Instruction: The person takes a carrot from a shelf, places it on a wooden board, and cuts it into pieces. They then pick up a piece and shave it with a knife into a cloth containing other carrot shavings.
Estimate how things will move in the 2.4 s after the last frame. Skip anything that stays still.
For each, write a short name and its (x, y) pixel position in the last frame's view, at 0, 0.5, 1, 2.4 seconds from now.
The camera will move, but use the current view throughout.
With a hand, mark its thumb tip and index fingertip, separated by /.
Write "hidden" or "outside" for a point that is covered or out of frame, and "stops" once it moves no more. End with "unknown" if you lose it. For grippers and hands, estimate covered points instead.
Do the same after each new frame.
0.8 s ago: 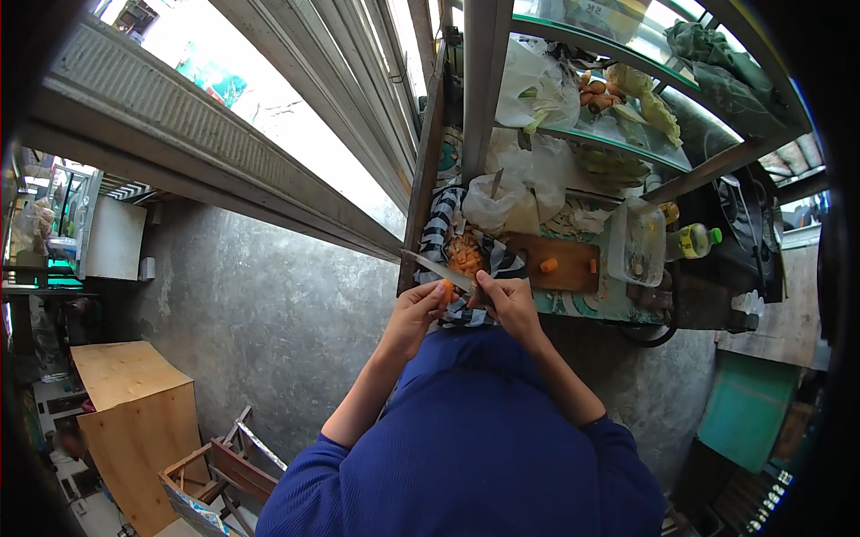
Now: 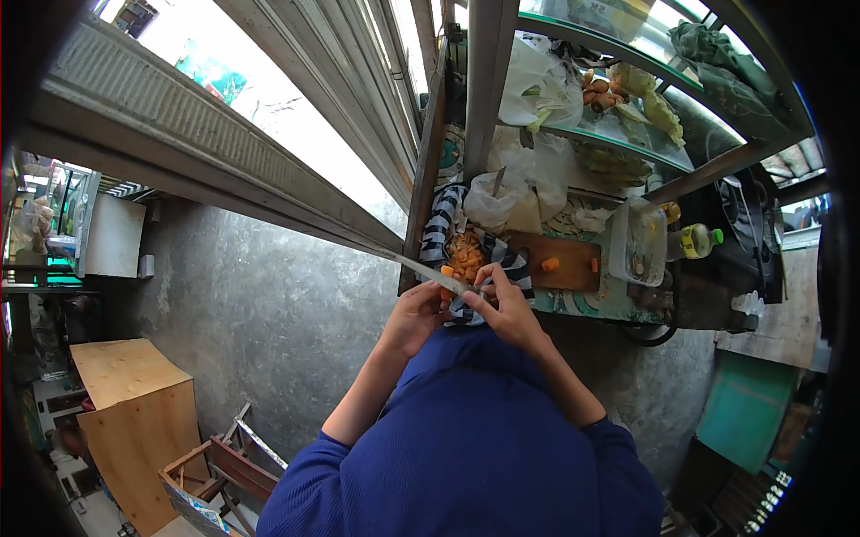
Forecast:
kitchen knife: (441, 279) (428, 310) (428, 312) (432, 298)
left hand: (435, 283)/(450, 282) (440, 284)/(456, 282) (439, 286)/(455, 283) (442, 307)/(456, 302)
right hand: (474, 291)/(475, 280) (457, 321)/(463, 261) (457, 323)/(463, 265) (459, 324)/(460, 273)

